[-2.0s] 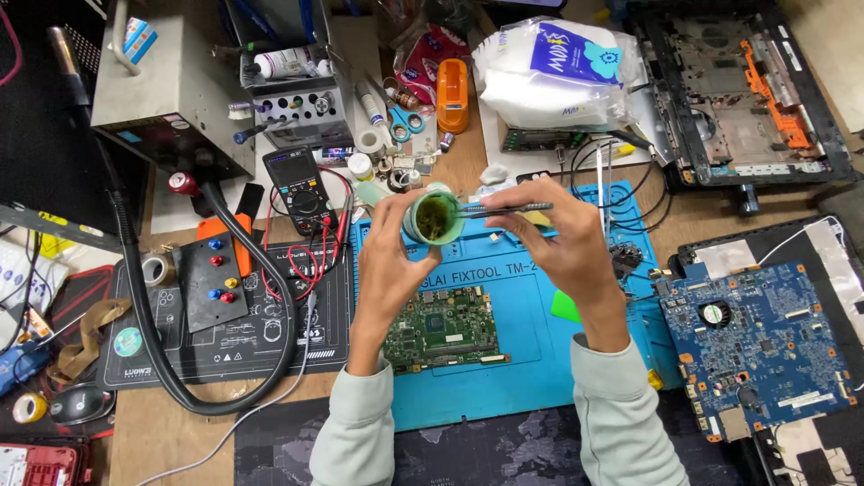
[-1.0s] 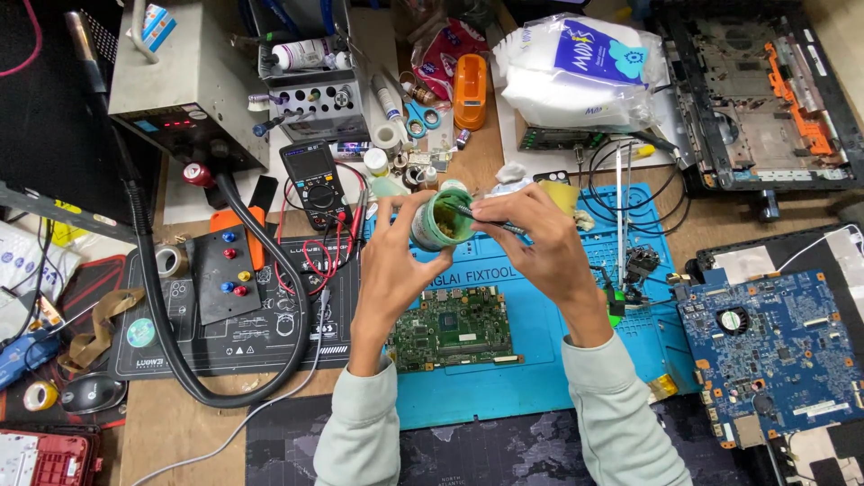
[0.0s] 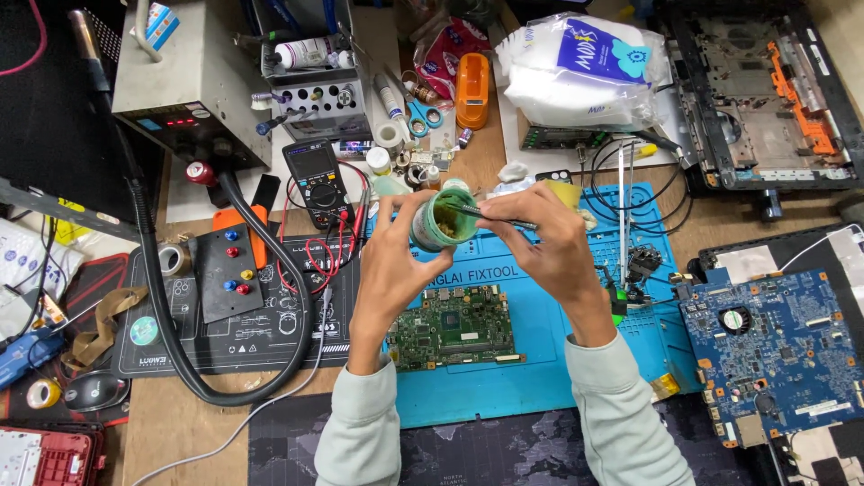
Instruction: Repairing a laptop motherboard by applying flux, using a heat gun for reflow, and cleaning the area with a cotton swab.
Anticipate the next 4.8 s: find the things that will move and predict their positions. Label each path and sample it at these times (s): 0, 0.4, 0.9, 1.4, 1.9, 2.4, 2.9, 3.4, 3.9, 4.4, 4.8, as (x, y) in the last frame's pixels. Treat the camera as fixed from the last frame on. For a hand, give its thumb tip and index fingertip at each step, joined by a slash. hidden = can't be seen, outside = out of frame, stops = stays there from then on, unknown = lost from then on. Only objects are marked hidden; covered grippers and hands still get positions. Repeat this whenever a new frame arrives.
green flux jar: (444, 220) (446, 222) (444, 222) (444, 218) (466, 193) (481, 149) stops
metal tweezers: (491, 217) (492, 218) (492, 216) (540, 181) (570, 169) (591, 160) (584, 163) (535, 189) (391, 237) (363, 238) (370, 242)
black hot air gun with hose: (108, 111) (108, 111) (108, 111) (108, 111) (108, 111) (108, 111) (108, 111) (108, 111) (108, 111) (108, 111) (83, 129)
left hand: (452, 251)/(441, 194) (453, 252)/(444, 196) (451, 253)/(441, 196) (450, 250)/(438, 192) (483, 219)/(456, 172) (496, 173)/(471, 136) (487, 184)/(452, 138) (384, 234)/(392, 228) (216, 220)/(220, 209) (132, 185)/(161, 171) (99, 181)/(125, 155)
right hand: (482, 217)/(479, 214) (479, 217)/(476, 214) (485, 214)/(481, 216) (526, 183)/(533, 180) (569, 163)/(568, 161) (594, 154)/(597, 155) (587, 157)/(590, 157) (536, 186)/(539, 180) (389, 236)/(398, 232) (358, 238)/(365, 232) (369, 241)/(378, 239)

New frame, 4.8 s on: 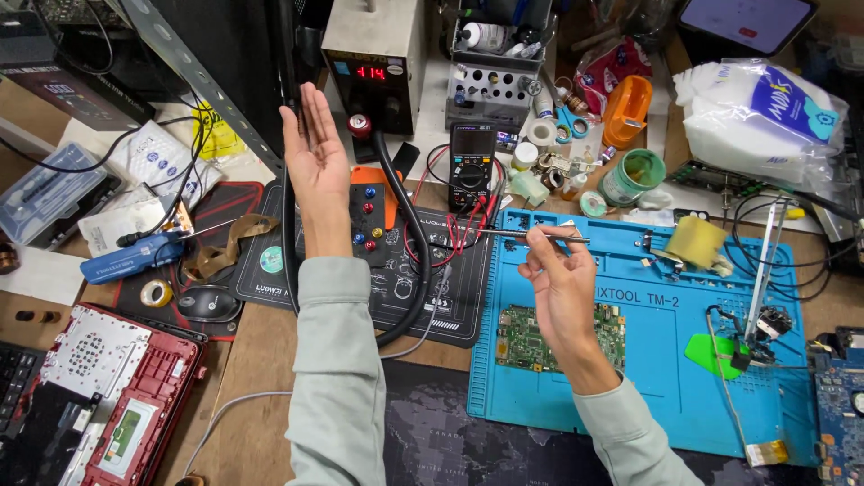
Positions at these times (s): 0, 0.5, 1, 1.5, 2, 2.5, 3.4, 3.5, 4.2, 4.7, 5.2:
metal tweezers: (532, 236) (624, 309) (666, 348) (667, 354) stops
black hot air gun with hose: (286, 61) (363, 102) (521, 217) (616, 295) (622, 320) (613, 313) (618, 312) stops
left hand: (283, 113)/(300, 94) (320, 186)/(329, 178) (386, 277)/(389, 242) (508, 285)/(552, 248) (637, 294)/(607, 290) (639, 298)/(616, 293) (652, 309)/(634, 304) (654, 306)/(637, 302) (649, 305)/(633, 304) (648, 307)/(629, 304) (656, 309)/(638, 307)
right hand: (532, 235)/(540, 235) (624, 308)/(627, 305) (649, 341)/(655, 340) (649, 348)/(654, 347) (647, 347)/(652, 348) (652, 347)/(656, 348) (654, 349)/(659, 350) (653, 348)/(661, 350) (651, 350)/(657, 351) (646, 350)/(653, 349) (653, 348)/(658, 350)

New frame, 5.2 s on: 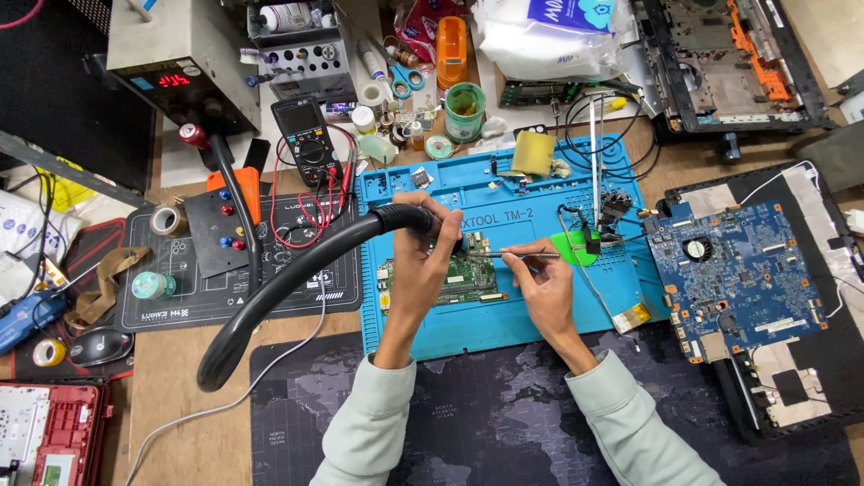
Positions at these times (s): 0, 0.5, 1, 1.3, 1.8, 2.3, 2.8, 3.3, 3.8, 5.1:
metal tweezers: (520, 255) (523, 253) (531, 249) (524, 260) (528, 243) (526, 237) (523, 240) stops
black hot air gun with hose: (420, 223) (418, 222) (395, 230) (353, 233) (427, 220) (450, 204) (445, 200) (452, 202) stops
left hand: (456, 212)/(440, 215) (454, 210)/(436, 213) (405, 223)/(400, 210) (351, 225)/(356, 212) (452, 216)/(444, 211) (487, 202)/(478, 215) (483, 201)/(475, 216) (490, 204)/(481, 221) stops
right hand: (506, 252)/(510, 252) (509, 252)/(514, 252) (525, 248)/(529, 244) (522, 258)/(527, 255) (522, 245)/(523, 235) (515, 241)/(517, 233) (510, 242)/(512, 238) stops

